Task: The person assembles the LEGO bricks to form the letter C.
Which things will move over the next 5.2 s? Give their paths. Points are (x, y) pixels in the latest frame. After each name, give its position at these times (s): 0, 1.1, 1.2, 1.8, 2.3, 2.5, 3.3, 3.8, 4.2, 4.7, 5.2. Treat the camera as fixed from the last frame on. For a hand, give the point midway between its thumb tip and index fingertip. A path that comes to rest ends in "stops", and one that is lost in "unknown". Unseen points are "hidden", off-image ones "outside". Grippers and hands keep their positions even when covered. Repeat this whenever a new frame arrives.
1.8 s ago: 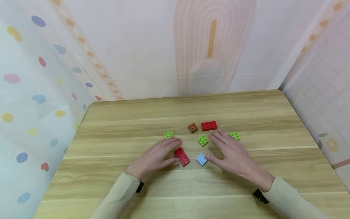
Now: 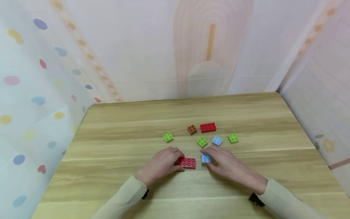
long red LEGO brick: (187, 163) (190, 165) (190, 165) (190, 165) (194, 165) stops
light blue square LEGO brick: (206, 158) (200, 163) (200, 164) (201, 162) (203, 162) stops
lime green square LEGO brick: (168, 137) (168, 137) (168, 137) (168, 137) (168, 137) (168, 137) (168, 137) (168, 137) (168, 138) (172, 141) (179, 150)
left hand: (176, 163) (180, 167) (180, 167) (180, 166) (174, 160) (170, 154) (164, 137) (163, 136) (162, 138) (165, 141) (173, 151)
right hand: (195, 157) (190, 163) (190, 164) (189, 163) (191, 162) stops

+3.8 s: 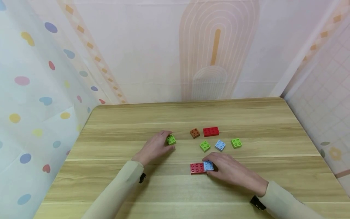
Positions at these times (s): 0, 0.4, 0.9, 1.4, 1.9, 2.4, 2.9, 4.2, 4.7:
lime green square LEGO brick: (171, 140) (171, 140) (174, 144) (182, 153) (187, 162) (190, 165) stops
left hand: (166, 139) (165, 140) (168, 143) (175, 153) (181, 161) (183, 164) stops
right hand: (196, 166) (196, 166) (196, 166) (196, 166) (196, 166) (196, 166) (196, 166) (196, 165) (200, 158)

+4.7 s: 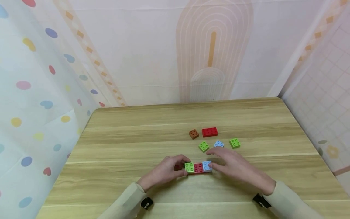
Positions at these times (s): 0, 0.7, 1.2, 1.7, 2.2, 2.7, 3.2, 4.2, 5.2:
lime green square LEGO brick: (235, 143) (235, 143) (235, 143) (235, 143) (235, 143) (235, 142) (231, 141) (218, 149) (204, 158)
right hand: (199, 158) (216, 144) (222, 139) (225, 139) (225, 142) (226, 141) (223, 141) (210, 149) (195, 157)

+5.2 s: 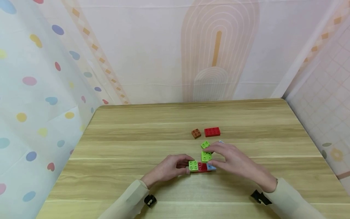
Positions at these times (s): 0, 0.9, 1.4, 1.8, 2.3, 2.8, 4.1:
lime green square LEGO brick: (207, 157) (196, 162) (194, 163) stops
right hand: (197, 156) (186, 162) (185, 163) (185, 165) (185, 165) (185, 162) (198, 144)

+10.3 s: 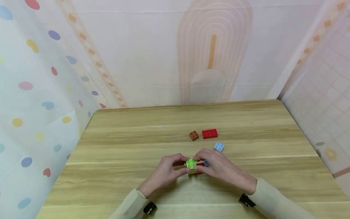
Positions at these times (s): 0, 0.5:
right hand: (186, 165) (190, 156)

